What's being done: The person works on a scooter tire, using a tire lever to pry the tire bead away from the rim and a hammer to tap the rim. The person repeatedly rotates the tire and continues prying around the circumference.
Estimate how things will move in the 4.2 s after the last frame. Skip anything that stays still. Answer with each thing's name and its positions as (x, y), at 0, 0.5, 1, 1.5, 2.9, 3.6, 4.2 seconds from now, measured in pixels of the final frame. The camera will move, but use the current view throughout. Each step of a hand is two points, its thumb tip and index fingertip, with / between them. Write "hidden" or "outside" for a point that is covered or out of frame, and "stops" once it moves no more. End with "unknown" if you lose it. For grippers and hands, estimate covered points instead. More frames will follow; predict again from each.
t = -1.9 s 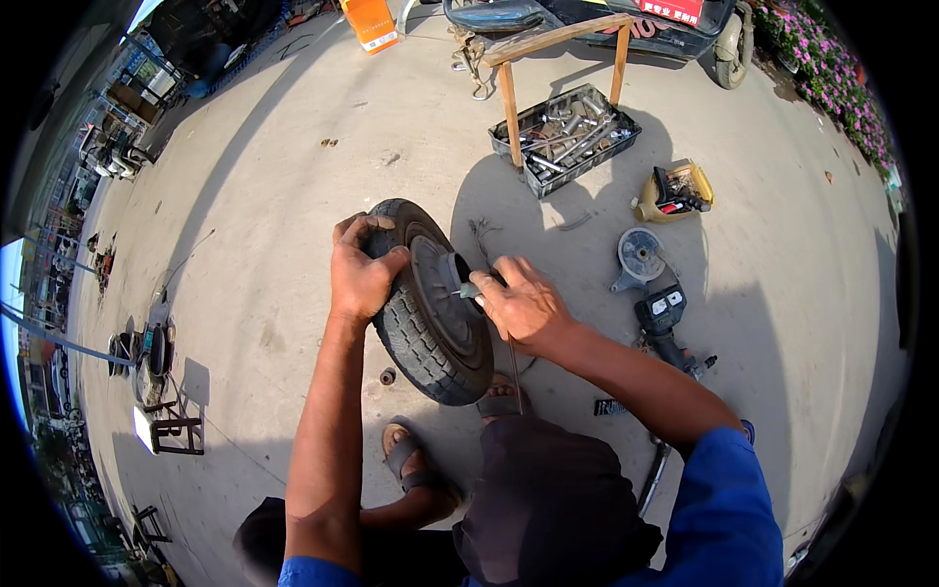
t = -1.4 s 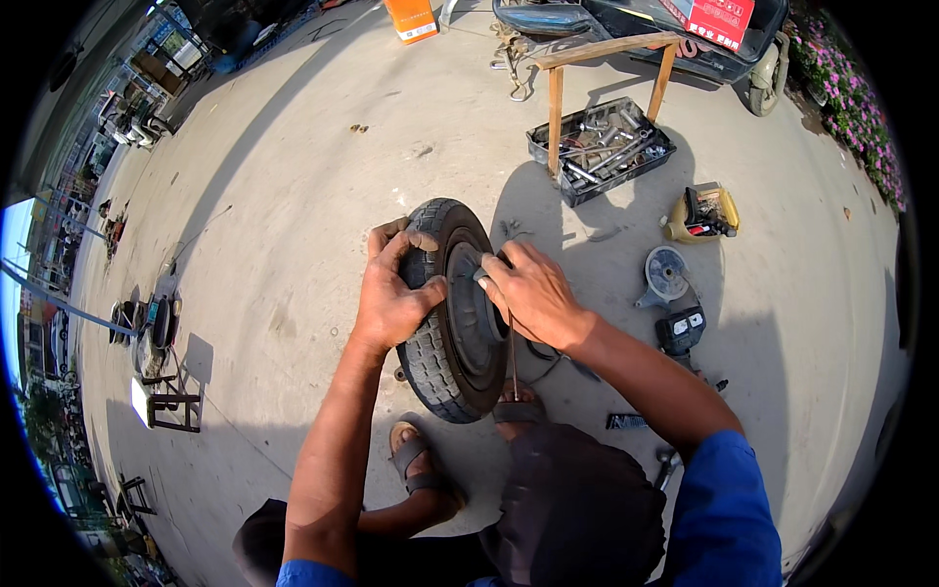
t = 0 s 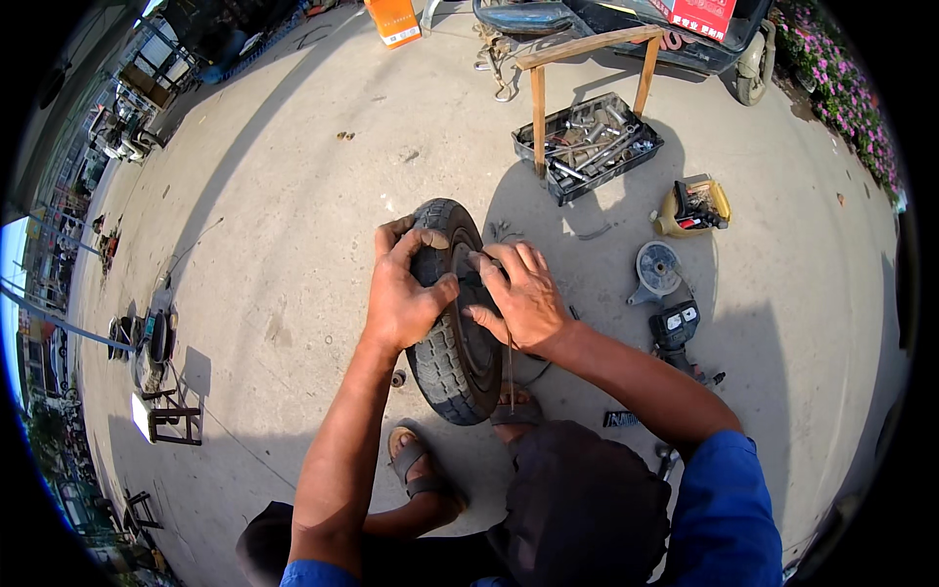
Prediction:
green-handled lever tool with thin metal rod: (491, 279) (518, 301) (524, 277) (518, 285) (509, 247) (497, 260) (498, 280)
left hand: (450, 285)/(440, 245) (469, 282)/(422, 217) (472, 315)/(433, 244) (462, 328)/(423, 254) (442, 319)/(404, 249) (436, 315)/(401, 244) (442, 318)/(410, 244)
right hand: (470, 309)/(476, 264) (480, 250)/(496, 286) (479, 181)/(497, 201) (474, 196)/(482, 212) (487, 254)/(504, 246) (484, 259)/(488, 249) (502, 271)/(490, 262)

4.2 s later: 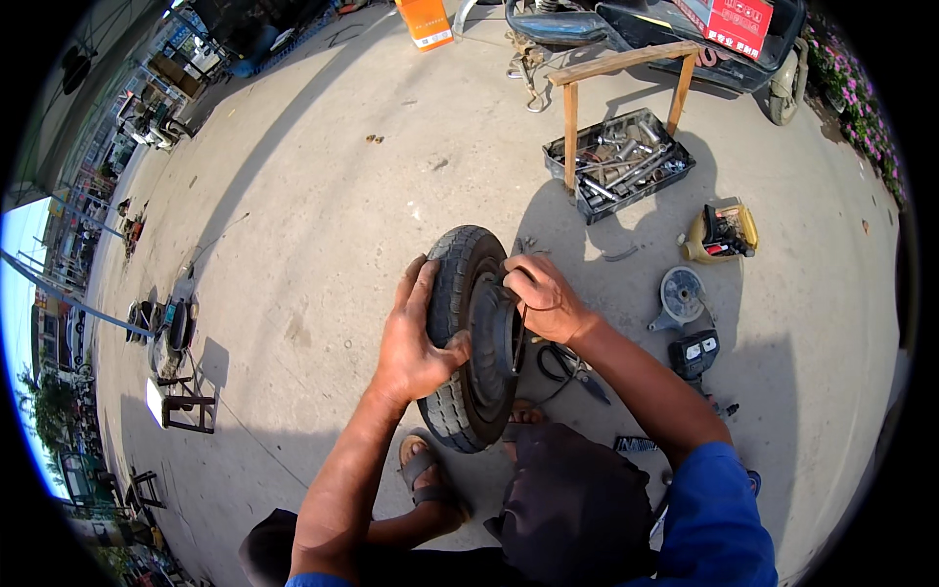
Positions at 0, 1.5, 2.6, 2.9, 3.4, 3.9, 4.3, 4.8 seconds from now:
scooter wheel with black tire and silver hub motor: (471, 339) (456, 341) (443, 342) (442, 341) (435, 341) (438, 342) stops
green-handled lever tool with thin metal rod: (518, 301) (528, 303) (500, 333) (502, 329) (494, 327) (493, 327) (496, 327) (506, 326)
left hand: (459, 339)/(430, 262) (429, 360)/(419, 273) (402, 366)/(375, 301) (402, 363)/(378, 297) (395, 363)/(374, 300) unknown
right hand: (523, 292)/(511, 282) (538, 201)/(542, 216) (536, 261)/(536, 266) (556, 247)/(560, 249) (500, 345)/(499, 301) (473, 329)/(502, 318) (476, 329)/(503, 329) (490, 332)/(509, 329)

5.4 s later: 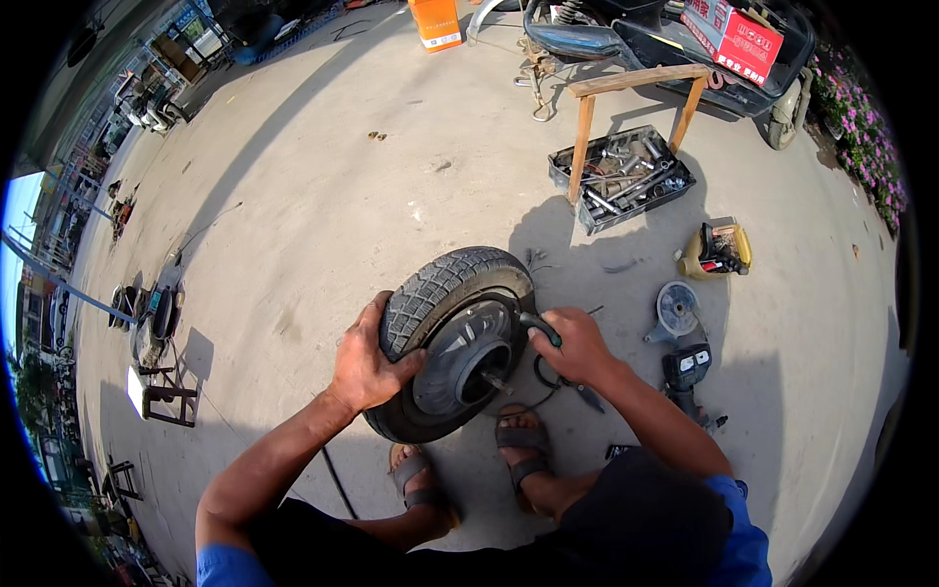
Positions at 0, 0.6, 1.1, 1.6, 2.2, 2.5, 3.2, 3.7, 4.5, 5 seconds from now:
green-handled lever tool with thin metal rod: (546, 329) (521, 320) (520, 320) (516, 324) (528, 326) (523, 321) (519, 315) (523, 324) (534, 334) (535, 316)
left hand: (419, 356)/(392, 293) (403, 342)/(379, 282) (403, 342)/(380, 280) (395, 347)/(371, 291) (403, 357)/(376, 295) (397, 350)/(372, 294) (398, 348)/(372, 289) (401, 352)/(374, 292) (414, 377)/(387, 317) (393, 341)/(372, 287)
right hand: (532, 335)/(548, 334) (510, 324)/(527, 314) (508, 323)/(528, 312) (496, 319)/(515, 335) (518, 317)/(515, 344) (506, 318)/(520, 333) (501, 318)/(522, 322) (502, 320)/(523, 330) (519, 322)/(515, 351) (515, 304)/(521, 329)

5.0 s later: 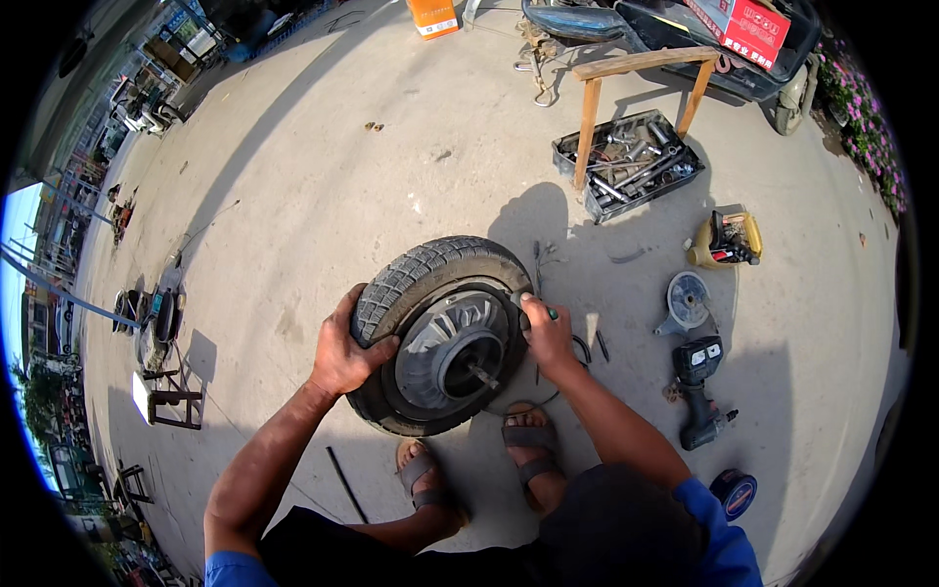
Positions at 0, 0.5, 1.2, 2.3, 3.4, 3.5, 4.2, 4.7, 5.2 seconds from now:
scooter wheel with black tire and silver hub motor: (440, 336) (429, 326) stops
green-handled lever tool with thin metal rod: (541, 310) (518, 330) (513, 328) (529, 324) (530, 329) (530, 329) (514, 328) stops
left hand: (393, 343)/(370, 286) (378, 320)/(360, 277) (375, 314)/(358, 275) (386, 310)/(367, 274) (386, 325)/(360, 280) (385, 325)/(360, 280) (378, 318)/(358, 282) (378, 321)/(358, 284) (385, 327)/(363, 280)
right hand: (520, 299)/(527, 323) (507, 334)/(528, 331) (502, 334)/(522, 325) (510, 314)/(513, 342) (511, 323)/(526, 338) (511, 322)/(526, 337) (503, 333)/(525, 327) (514, 334)/(524, 319) (521, 330)/(529, 322)

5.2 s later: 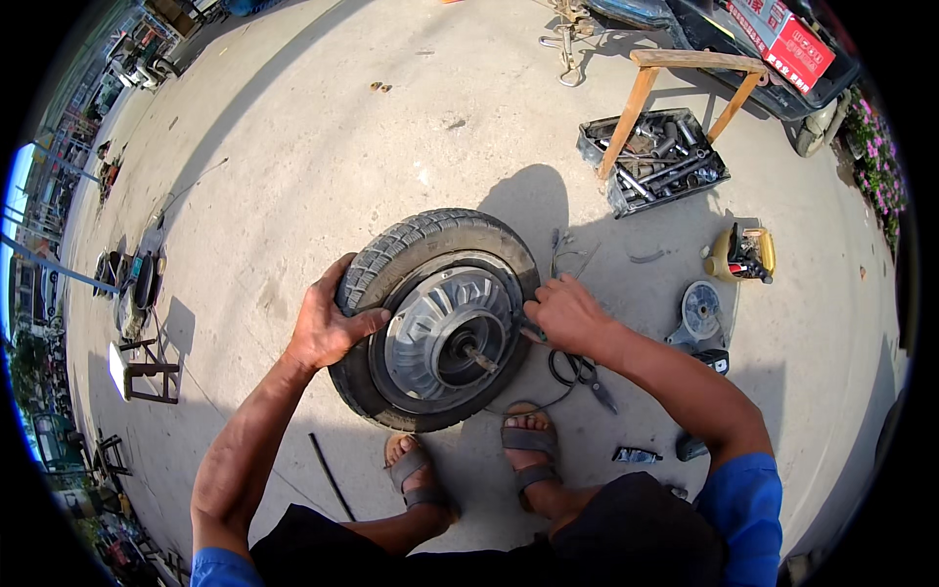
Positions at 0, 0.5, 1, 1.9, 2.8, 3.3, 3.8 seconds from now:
green-handled lever tool with thin metal rod: (530, 324) (536, 334) (536, 335) (539, 341) (538, 341) (539, 334) (560, 311)
left hand: (389, 317)/(364, 259) (389, 325)/(361, 266) (388, 330)/(359, 270) (389, 342)/(359, 281) (388, 342)/(353, 283) (391, 331)/(362, 270) (384, 316)/(359, 267)
right hand: (533, 325)/(542, 318) (521, 334)/(544, 330) (520, 335)/(543, 336) (520, 338)/(546, 345) (520, 337)/(543, 344) (520, 333)/(545, 334) (539, 317)/(562, 324)

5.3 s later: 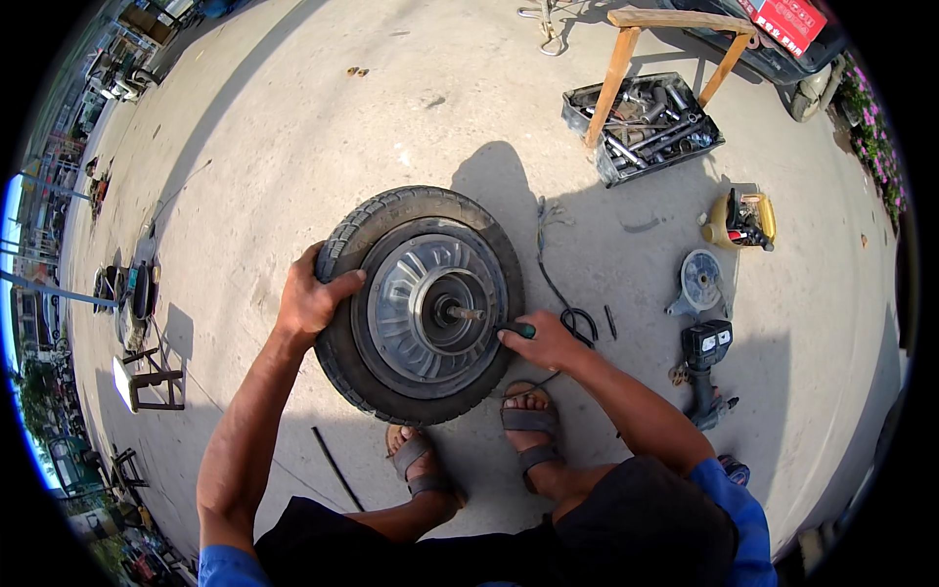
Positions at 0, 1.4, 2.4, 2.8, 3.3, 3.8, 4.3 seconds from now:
green-handled lever tool with thin metal rod: (519, 329) (537, 331) (505, 370) stops
left hand: (360, 276)/(342, 250) (367, 277)/(338, 247) (362, 250)/(347, 239) (368, 247)/(349, 234) (369, 268)/(337, 254) (370, 265)/(345, 255) (364, 261)/(344, 255)
right hand: (500, 336)/(522, 345) (512, 321)/(520, 346) (483, 379)/(506, 379) (483, 381)/(505, 372) (480, 381)/(510, 386) (479, 381)/(506, 385) (481, 381)/(507, 374)

